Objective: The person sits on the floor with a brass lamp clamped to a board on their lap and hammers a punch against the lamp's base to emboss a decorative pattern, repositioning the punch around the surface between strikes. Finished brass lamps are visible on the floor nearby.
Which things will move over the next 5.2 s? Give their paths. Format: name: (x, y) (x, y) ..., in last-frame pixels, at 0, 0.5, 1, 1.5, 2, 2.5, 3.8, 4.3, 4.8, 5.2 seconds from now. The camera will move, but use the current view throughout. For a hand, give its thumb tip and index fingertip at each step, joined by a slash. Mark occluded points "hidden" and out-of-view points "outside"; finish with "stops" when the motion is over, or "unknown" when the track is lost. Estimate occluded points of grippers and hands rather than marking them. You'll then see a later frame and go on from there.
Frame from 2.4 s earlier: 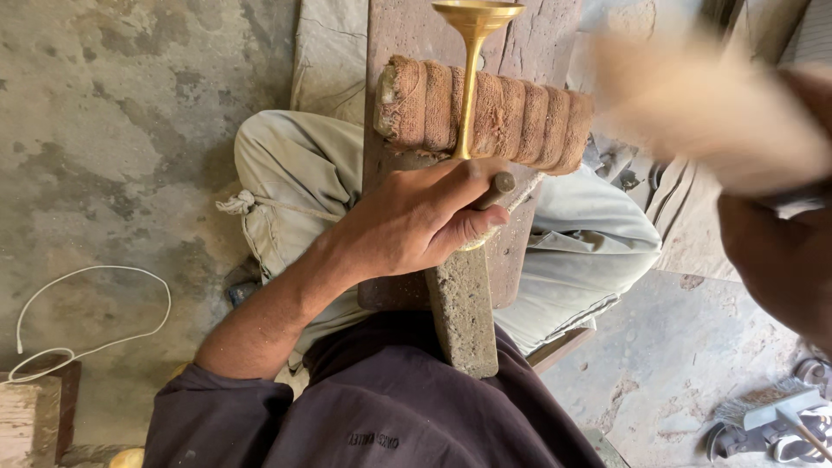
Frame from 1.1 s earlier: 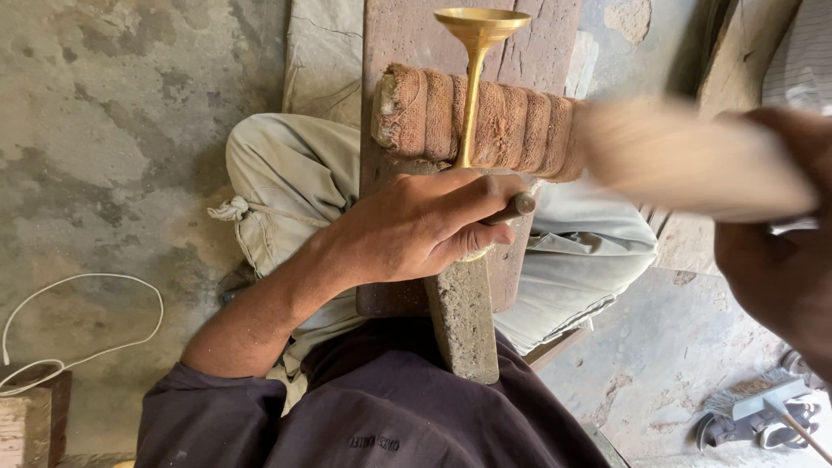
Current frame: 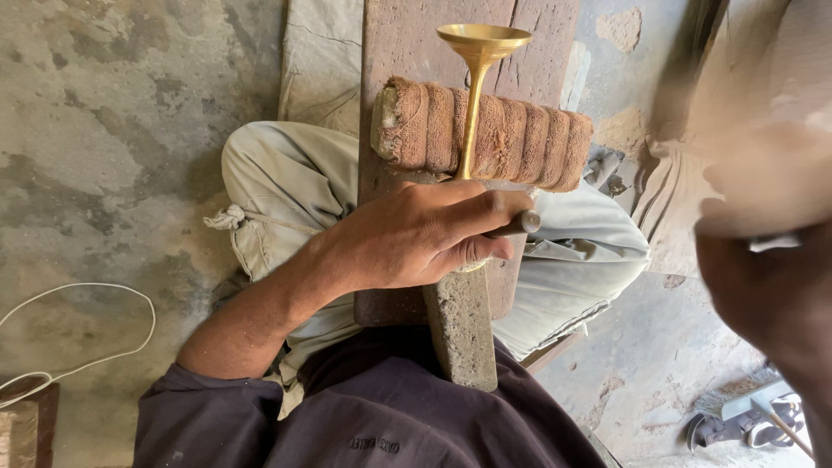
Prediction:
flat wooden mallet stick: (761, 156) (645, 215) (479, 198) (582, 238) (631, 282) (807, 212) (661, 189) (659, 191) (687, 201) (732, 172)
small metal punch: (517, 225) (498, 227) (391, 267) (369, 278) (494, 220) (521, 204) (503, 208) (514, 207) (498, 229) (497, 224)
goblet-shaped brass lamp: (469, 139) (469, 139) (466, 147) (449, 148) stops
left hand: (500, 259)/(523, 214) (498, 252)/(518, 216) (413, 279)/(402, 261) (401, 286)/(376, 264) (511, 244)/(510, 198) (528, 235)/(534, 186) (515, 234)/(509, 204) (524, 237)/(529, 196) (513, 250)/(517, 213) (508, 251)/(512, 213)
right hand: (710, 204)/(729, 168) (714, 246)/(718, 188) (448, 236)/(497, 191) (542, 266)/(564, 238) (600, 307)/(623, 276) (710, 243)/(762, 202) (706, 209)/(731, 157) (698, 222)/(721, 159) (682, 220)/(714, 187) (679, 218)/(693, 187)

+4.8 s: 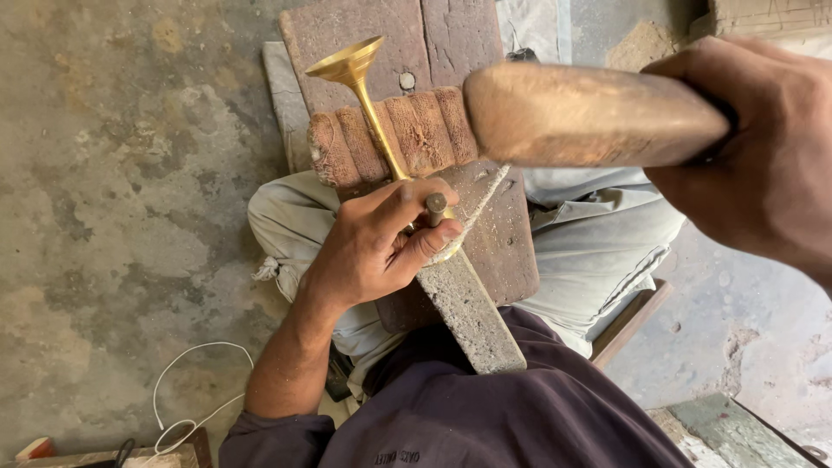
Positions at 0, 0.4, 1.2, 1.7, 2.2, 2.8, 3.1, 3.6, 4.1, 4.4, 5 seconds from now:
flat wooden mallet stick: (618, 118) (674, 65) (684, 54) (589, 152) (584, 154) (764, 37) (689, 68) (583, 174) (687, 121) (587, 176) (573, 209)
small metal punch: (434, 212) (436, 207) (440, 209) (431, 218) (433, 216) (428, 219) (424, 221) (424, 223) (424, 224) (419, 225) (402, 238)
left hand: (456, 227)/(448, 191) (454, 229)/(447, 192) (453, 236)/(451, 204) (449, 238)/(453, 200) (447, 245)/(449, 207) (439, 249)/(445, 216) (435, 248)/(444, 210) (435, 253)/(443, 224) (433, 253)/(444, 218) (428, 252)/(438, 221) (422, 258)/(419, 238)
right hand: (622, 139)/(639, 92) (637, 135)/(639, 97) (632, 140)/(637, 103) (626, 158)/(629, 103) (647, 160)/(636, 109) (610, 163)/(602, 124) (617, 160)/(622, 112) (620, 169)/(604, 102) (616, 168)/(618, 95) (629, 167)/(602, 95) (620, 220)/(624, 139)

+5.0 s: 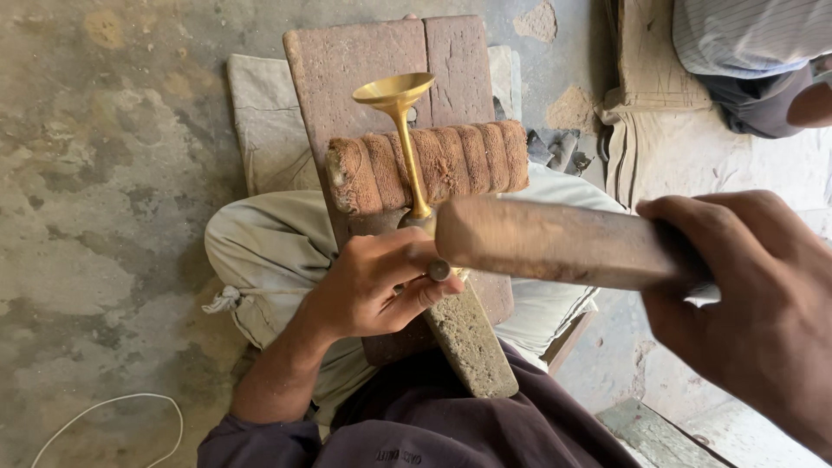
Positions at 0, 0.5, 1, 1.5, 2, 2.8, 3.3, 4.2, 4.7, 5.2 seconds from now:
flat wooden mallet stick: (598, 247) (479, 240) (460, 209) (451, 220) (404, 210) (477, 182) (481, 214) (651, 180) (638, 250) (652, 273)
small metal punch: (438, 270) (437, 265) (435, 260) hidden hidden (461, 263) (447, 263) (338, 258) (361, 298) (439, 305)
goblet-shaped brass lamp: (415, 183) (415, 183) (415, 183) (415, 183) (415, 183) (415, 183) (415, 183) (415, 183) (415, 183) (444, 203)
left hand: (456, 290)/(459, 271) (450, 286)/(452, 265) (451, 284)/(451, 265) (451, 287)/(454, 270) (450, 286)/(451, 274) (468, 288)/(466, 256) (466, 283)/(453, 264) (362, 260)/(345, 241) (384, 297)/(365, 284) (475, 295)/(429, 267)
right hand: (639, 257)/(644, 193) (558, 266)/(573, 218) (567, 244)/(569, 202) (561, 242)/(560, 198) (554, 245)/(543, 212) (583, 269)/(615, 198) (586, 230)/(579, 187) (641, 237)/(674, 207) (592, 258)/(596, 260) (607, 282)/(612, 277)

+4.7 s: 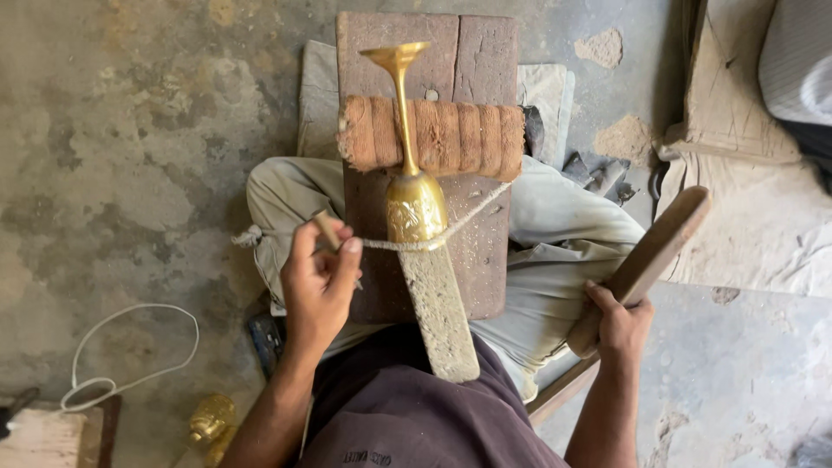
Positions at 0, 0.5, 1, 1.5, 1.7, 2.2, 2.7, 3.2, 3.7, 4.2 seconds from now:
flat wooden mallet stick: (640, 270) (647, 295) (656, 296) (642, 280) (638, 246) (554, 250) (543, 261) (559, 268) (557, 266) (531, 247)
small metal punch: (334, 241) (394, 255) (389, 246) (367, 255) (370, 268) (359, 262) (356, 261) stops
goblet-shaped brass lamp: (408, 149) (410, 146) (412, 150) (412, 146) (412, 146) (412, 146) (412, 146) (410, 146) (388, 156) (374, 166)
left hand: (354, 245)/(342, 231) (426, 252)/(392, 219) (435, 225)/(398, 211) (395, 245)/(374, 232) (392, 266)/(373, 256) (380, 268)/(365, 254) (375, 267)/(360, 254) stops
right hand: (586, 270)/(594, 275) (593, 293)/(604, 293) (601, 294)/(610, 291) (602, 272)/(601, 281) (572, 269)/(610, 258) (562, 277)/(573, 233) (566, 283)/(572, 232) (580, 269)/(571, 229) (585, 257)/(548, 224) (581, 227)/(531, 191)

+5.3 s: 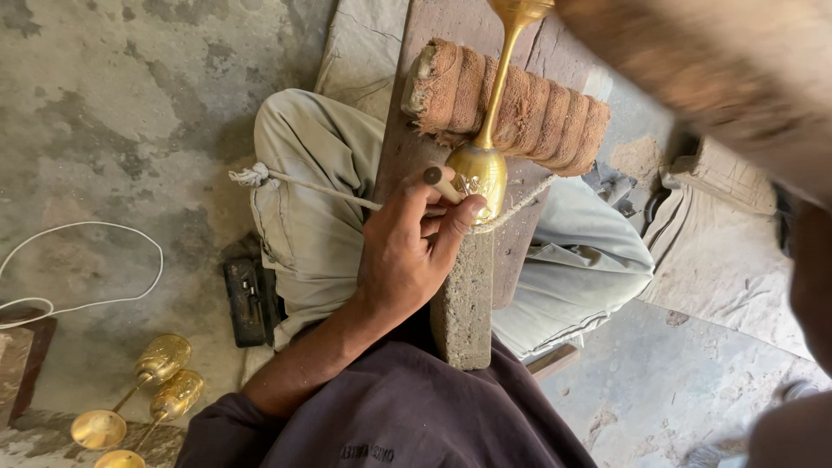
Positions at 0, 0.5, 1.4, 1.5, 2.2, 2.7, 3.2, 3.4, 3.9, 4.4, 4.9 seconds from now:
flat wooden mallet stick: (722, 85) (609, 152) (623, 142) (623, 112) (633, 148) (632, 143) (657, 218) (722, 175) (790, 164) (670, 191) (661, 191)
small metal punch: (445, 187) (455, 196) (461, 196) (455, 188) (461, 188) (465, 189) (456, 179) (474, 172) (493, 185) (496, 190) (499, 190)
left hand: (477, 207)/(457, 175) (479, 210)/(456, 205) (486, 209)/(460, 203) (485, 208)/(461, 193) (485, 209)/(468, 189) (487, 212)/(468, 189) (483, 204)/(464, 183) (499, 201)/(483, 171) (511, 210)/(495, 176) (512, 210)/(496, 178) (515, 212)/(505, 170)
right hand: (736, 197)/(769, 136) (722, 133)/(689, 60) (741, 145)/(716, 78) (733, 149)/(723, 65) (726, 151)/(736, 70) (735, 198)/(733, 115) (734, 238)/(738, 166) (754, 239)/(782, 173) (711, 234)/(795, 163) (746, 217)/(764, 152) (733, 238)/(768, 159)

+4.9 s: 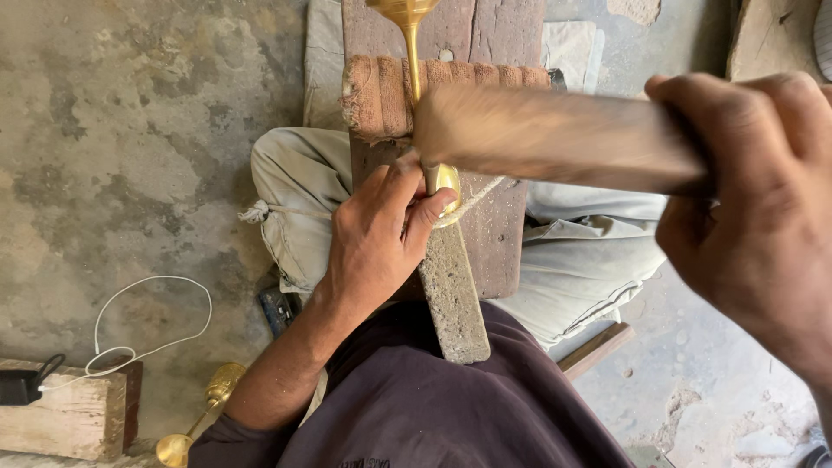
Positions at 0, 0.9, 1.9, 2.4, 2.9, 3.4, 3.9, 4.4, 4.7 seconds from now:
flat wooden mallet stick: (591, 140) (614, 124) (630, 117) (605, 95) (520, 118) (513, 140) (770, 91) (728, 127) (742, 125)
small metal punch: (430, 178) (438, 170) (399, 167) (402, 166) (409, 183) (439, 165) (470, 147) (495, 181) (372, 165)
left hand: (452, 196)/(431, 158) (454, 199)/(433, 167) (428, 186)/(408, 169) (432, 190)/(407, 157) (427, 194)/(408, 185) (425, 200)/(406, 186) (468, 186)/(466, 147) (461, 186)/(482, 172) (404, 183)/(381, 160)
right hand: (688, 173)/(687, 78) (681, 175)/(700, 95) (709, 148)/(693, 119) (686, 112)/(656, 75) (645, 112)/(583, 55) (633, 139)/(603, 73) (715, 166)/(731, 156) (645, 184)/(666, 144) (677, 190)/(701, 165)

